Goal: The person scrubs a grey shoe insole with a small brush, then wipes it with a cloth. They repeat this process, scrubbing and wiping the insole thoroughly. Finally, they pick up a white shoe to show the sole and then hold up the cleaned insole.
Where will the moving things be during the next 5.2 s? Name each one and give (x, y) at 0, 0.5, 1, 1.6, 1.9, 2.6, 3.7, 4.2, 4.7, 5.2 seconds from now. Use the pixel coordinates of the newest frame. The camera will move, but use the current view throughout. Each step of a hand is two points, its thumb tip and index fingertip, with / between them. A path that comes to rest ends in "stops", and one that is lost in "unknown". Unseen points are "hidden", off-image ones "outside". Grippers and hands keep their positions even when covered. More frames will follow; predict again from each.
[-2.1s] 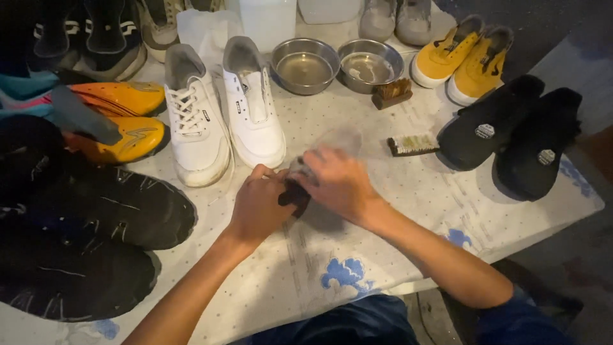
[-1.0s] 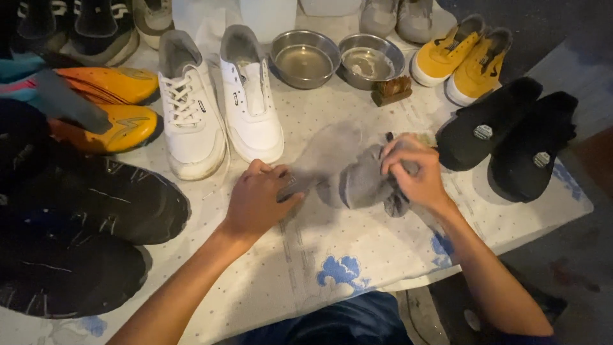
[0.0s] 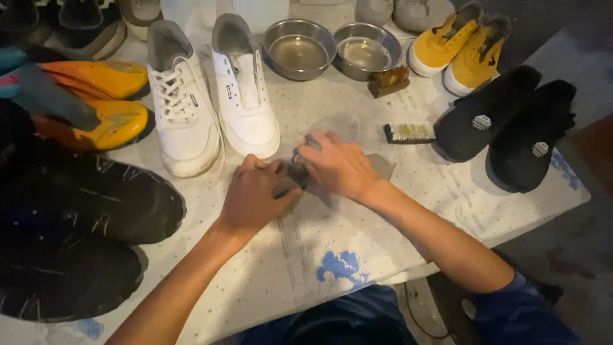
grey shoe insole: (306, 161) (312, 152) (310, 155) (308, 160) (312, 156) (313, 153) (330, 117) (351, 104) (306, 153) (302, 176)
grey cloth: (330, 171) (357, 126) (333, 128) (333, 173) (357, 126) (354, 130) (399, 201) (399, 201) (399, 201) (381, 188)
left hand: (297, 191)/(284, 180) (296, 190)/(286, 179) (296, 191)/(282, 182) (300, 194)/(288, 181) (296, 192)/(285, 179) (295, 191)/(285, 183) (283, 158)/(237, 101) (277, 150)/(198, 93) (290, 171)/(272, 129) (302, 187)/(289, 149)
right hand: (310, 166)/(300, 152) (344, 105)/(347, 96) (317, 118)/(314, 114) (309, 162)/(302, 147) (343, 108)/(345, 101) (341, 115)/(339, 110) (389, 172)/(412, 133) (381, 131)/(400, 109) (310, 228)/(324, 182) (401, 170)/(400, 145)

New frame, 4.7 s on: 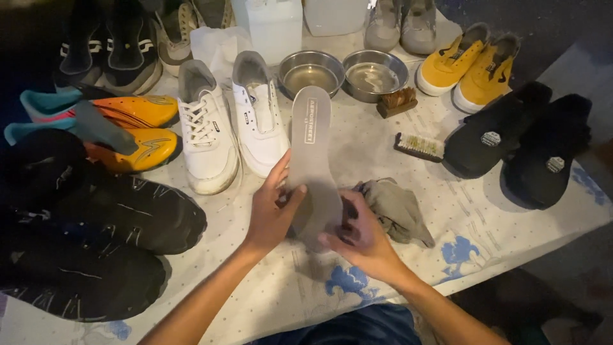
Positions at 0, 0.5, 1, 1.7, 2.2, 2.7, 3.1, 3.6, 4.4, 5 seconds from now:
grey shoe insole: (314, 171) (313, 193) (307, 192) (307, 192) (310, 188) (318, 200) (326, 206) (325, 200) (329, 207) (328, 206)
grey cloth: (395, 209) (384, 202) (386, 207) (447, 184) (441, 183) stops
black scrub brush with pale bristles: (419, 147) (419, 147) (417, 147) (496, 71) (398, 133) (328, 162) (321, 165) (332, 142) (334, 139) (327, 153)
left hand: (301, 188)/(285, 150) (313, 203)/(302, 168) (364, 276)/(393, 244) (462, 211)/(474, 170) (351, 246)/(346, 207) (333, 265)/(336, 218) (342, 266)/(344, 231) (338, 268)/(345, 241) (338, 278)/(348, 243) (344, 287)/(342, 226)
right hand: (319, 241)/(333, 198) (410, 186)/(407, 162) (418, 162)/(421, 119) (484, 86)/(530, 50) (402, 147)/(420, 97) (320, 153)/(319, 141) (327, 190)/(315, 156) (329, 164)/(326, 135) (323, 159)/(328, 130) (321, 176)/(322, 141)

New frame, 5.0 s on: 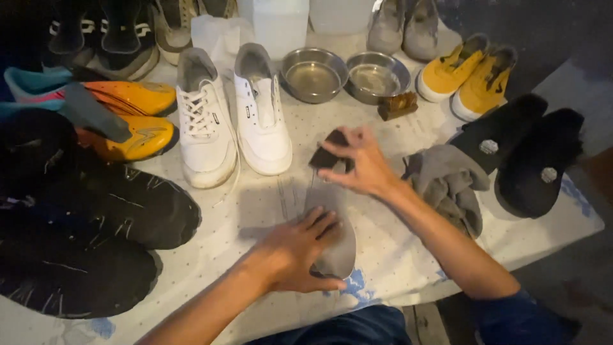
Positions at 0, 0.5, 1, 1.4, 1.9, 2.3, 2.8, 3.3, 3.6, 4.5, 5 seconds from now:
black scrub brush with pale bristles: (329, 151) (332, 152) (330, 156) (345, 137) (349, 136) (344, 140) (339, 137) (337, 142) (341, 140) (347, 152) (340, 169)
right hand: (321, 174)/(322, 140) (324, 176)/(324, 142) (322, 181)/(321, 148) (335, 160)/(339, 133) (341, 162)/(340, 127) (334, 162)/(334, 131) (325, 153)/(334, 127) (324, 160)/(332, 130) (329, 159)/(335, 130) (347, 178)/(338, 145) (343, 199)/(330, 163)

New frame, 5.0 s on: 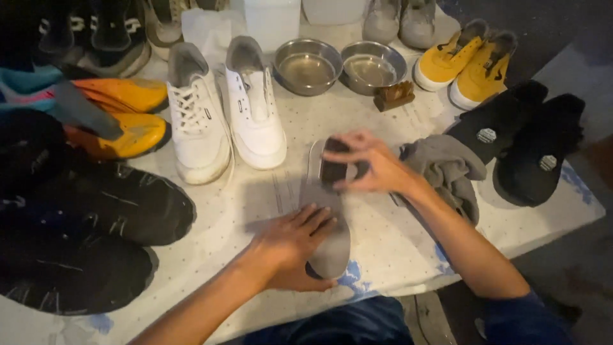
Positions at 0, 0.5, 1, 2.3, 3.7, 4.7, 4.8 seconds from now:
grey shoe insole: (326, 205) (324, 216) (323, 218) (319, 214) (319, 211) (320, 219) (319, 212)
black scrub brush with pale bristles: (334, 162) (321, 180) (312, 190) (318, 159) (340, 155) (316, 179) (324, 148)
left hand: (334, 288)/(334, 221) (334, 284)/(339, 241) (343, 292)/(339, 240) (340, 290)/(340, 245) stops
right hand: (338, 192)/(324, 156) (323, 209)/(307, 176) (312, 219)/(295, 188) (317, 184)/(305, 152) (338, 181)/(329, 152) (310, 208)/(298, 177) (316, 173)/(310, 139)

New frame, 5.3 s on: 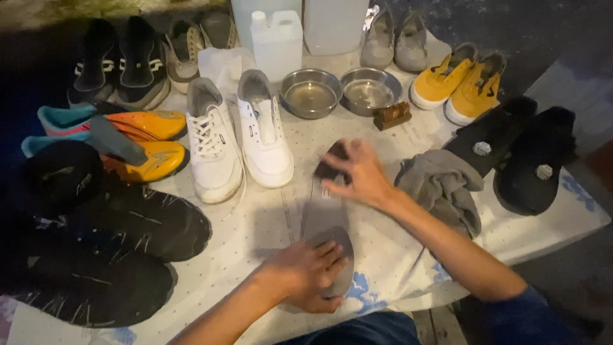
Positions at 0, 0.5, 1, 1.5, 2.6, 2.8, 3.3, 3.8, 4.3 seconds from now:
black scrub brush with pale bristles: (332, 162) (336, 153) (327, 161) (334, 154) (333, 161) (324, 188) (323, 196) (339, 168) (343, 187)
right hand: (324, 183)/(321, 154) (322, 169)/(327, 144) (315, 184)/(316, 155) (322, 173)/(324, 144) (327, 187)/(320, 156) (322, 211)/(312, 181) (320, 223)/(305, 193) (336, 194)/(329, 164) (346, 217)/(331, 181)

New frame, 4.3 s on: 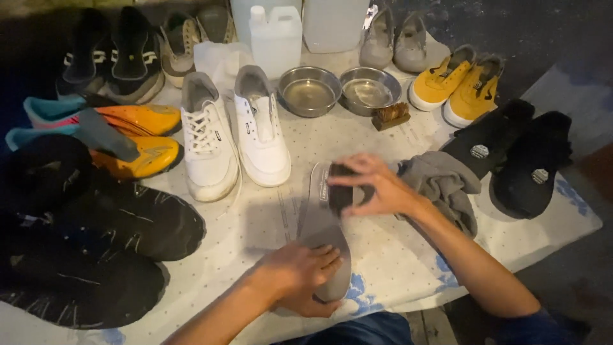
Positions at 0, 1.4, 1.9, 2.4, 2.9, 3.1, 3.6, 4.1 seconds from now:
black scrub brush with pale bristles: (340, 188) (331, 168) (331, 164) (319, 172) (332, 152) (327, 160) (320, 171) (325, 159)
right hand: (343, 218)/(328, 181) (325, 194)/(317, 159) (328, 189)/(322, 158) (309, 198)/(305, 165) (321, 169)/(326, 142) (317, 182)/(319, 151) (312, 196)/(309, 163) (314, 181)/(317, 149)

